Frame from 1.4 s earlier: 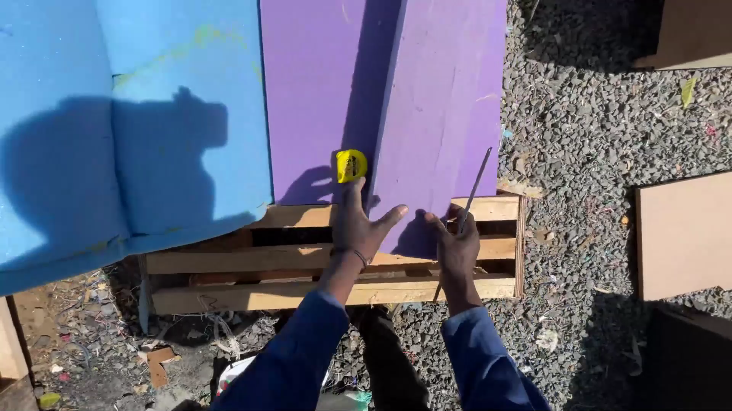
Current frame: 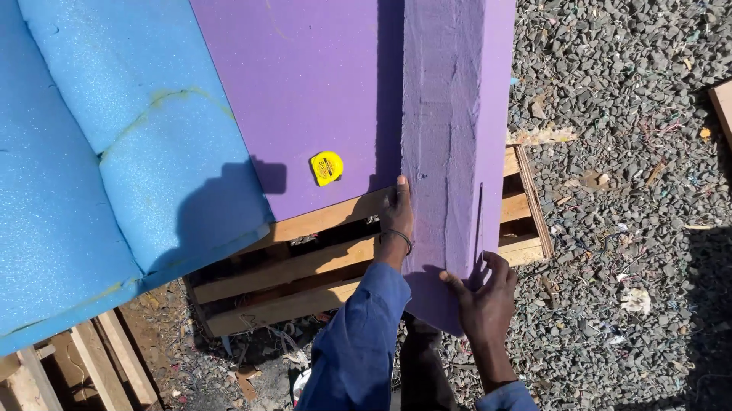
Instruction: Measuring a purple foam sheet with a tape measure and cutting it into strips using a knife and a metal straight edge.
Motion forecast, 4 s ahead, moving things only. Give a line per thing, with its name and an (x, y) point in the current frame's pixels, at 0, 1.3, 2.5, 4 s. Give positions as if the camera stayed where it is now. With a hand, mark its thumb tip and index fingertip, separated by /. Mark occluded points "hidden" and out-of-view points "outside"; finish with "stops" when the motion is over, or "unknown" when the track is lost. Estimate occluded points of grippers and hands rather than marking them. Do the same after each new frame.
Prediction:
long purple foam strip: (455, 148) (445, 220) stops
yellow tape measure: (326, 168) (386, 311) (356, 321) (409, 308)
thin metal hacksaw blade: (478, 245) (438, 285) (467, 302) (532, 333)
left hand: (401, 179)/(409, 191) (408, 287)/(390, 293) (357, 322)/(364, 317) (414, 309)/(425, 300)
right hand: (443, 274)/(488, 258) (401, 317)/(412, 308) (434, 327)/(448, 318) (506, 320)/(519, 310)

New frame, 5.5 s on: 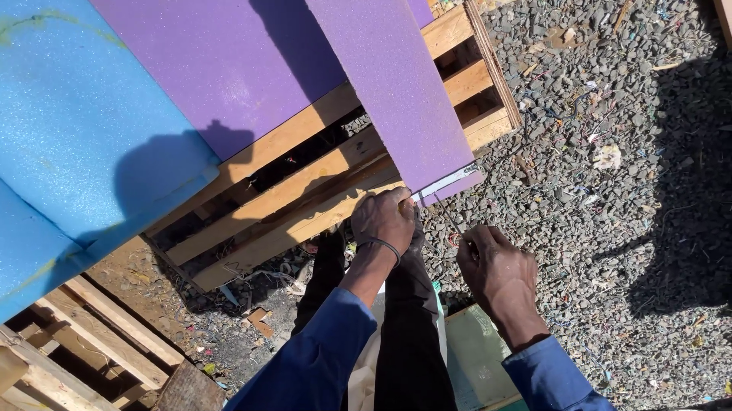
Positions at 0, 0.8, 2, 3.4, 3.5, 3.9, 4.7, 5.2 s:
long purple foam strip: (395, 86) (395, 86) outside (332, 10) stops
yellow tape measure: (403, 202) (396, 199) (355, 152) outside outside outside outside outside
thin metal hacksaw blade: hidden hidden (507, 159) (427, 99) (428, 87) outside outside outside
left hand: (407, 202)/(407, 196) (404, 192)/(406, 187) (367, 140)/(375, 133) outside outside outside outside outside
right hand: (466, 248)/(466, 248) (468, 263)/(467, 263) (473, 169)/(509, 158) (425, 101)/(433, 109) (428, 92)/(433, 96) outside outside outside

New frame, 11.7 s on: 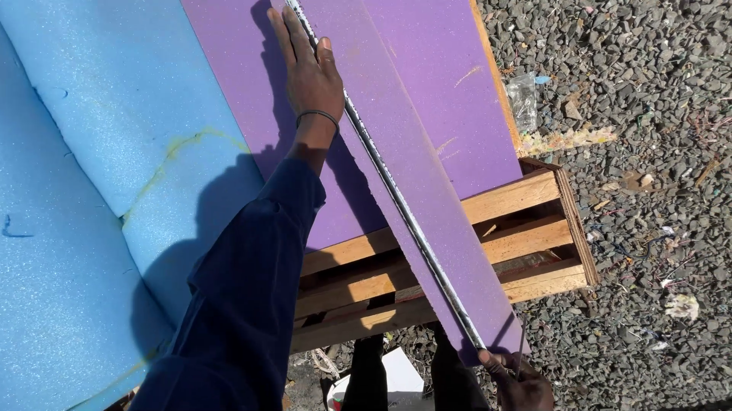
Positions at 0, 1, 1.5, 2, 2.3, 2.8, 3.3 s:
thin metal hacksaw blade: (520, 354) (515, 394) (515, 389) (494, 338) (479, 301) (397, 148) (365, 86)
left hand: (324, 37)/(284, 10) (450, 252)/(389, 188) (463, 326)/(412, 242) (454, 308)/(412, 232) (405, 277)/(411, 228) (463, 314)/(408, 231) (465, 310)/(418, 227)
right hand: (482, 351)/(485, 361) (484, 373)/(484, 387) (483, 367)/(481, 377) (523, 368)/(513, 376) (487, 321)/(479, 315) (386, 134)/(381, 88) (342, 46)/(334, 29)

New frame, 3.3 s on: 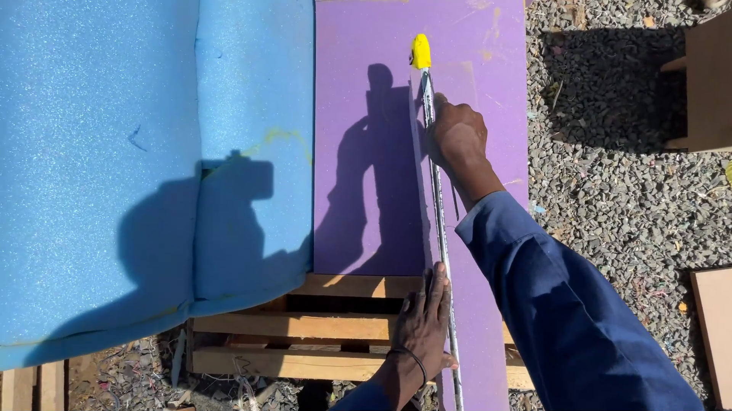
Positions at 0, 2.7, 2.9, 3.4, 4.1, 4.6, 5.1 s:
long purple foam strip: (463, 257) (463, 257) (463, 257) (449, 246) (502, 317) (499, 308) (481, 284)
yellow tape measure: (421, 51) (399, 144) (386, 298) (346, 211) (315, 147) stops
thin metal hacksaw blade: (444, 154) (465, 401) (394, 350) (504, 370) outside (535, 352) (517, 236)
left hand: (459, 371)/(447, 279) (398, 150)/(384, 146) (385, 298)/(384, 302) (342, 220)/(315, 196) (468, 334)/(450, 318) (481, 262)/(461, 237) (510, 145)/(511, 130)
right hand: (443, 120)/(439, 107) (429, 395)/(435, 403) (372, 358)/(390, 357) (473, 377)/(492, 361) outside (538, 346)/(537, 338) (511, 257)/(533, 217)

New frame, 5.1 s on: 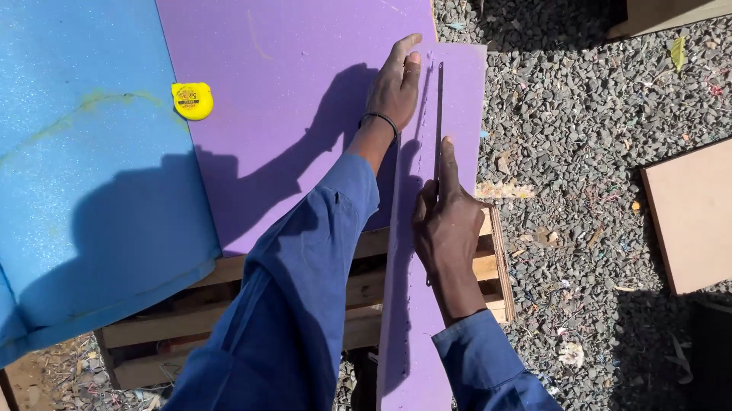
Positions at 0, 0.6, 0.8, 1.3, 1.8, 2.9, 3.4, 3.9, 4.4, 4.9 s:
long purple foam strip: (423, 228) (433, 236) (435, 231) (435, 235) (431, 255) (440, 216) (448, 223) (446, 224) (438, 225) (424, 210)
thin metal hacksaw blade: (437, 166) (435, 77) (433, 60) (436, 111) (427, 139) (426, 222) (426, 270) (423, 325) (417, 359) (417, 327)
left hand: (416, 53)/(419, 35) (426, 63)/(431, 43) (429, 64)/(429, 38) (429, 62)/(422, 48) (423, 61)/(417, 49) (462, 135)/(454, 77) (462, 132)/(447, 80) (464, 131)/(448, 85) (458, 131)/(436, 89) (400, 144)/(373, 162)
right hand: (436, 192)/(450, 139) (434, 110)/(434, 64) (434, 96)/(434, 50) (426, 140)/(435, 98) (409, 166)/(427, 127) (427, 224)/(430, 182) (423, 290)/(429, 250) (420, 357)/(425, 312) (416, 397)/(418, 379) (413, 374)/(423, 319)

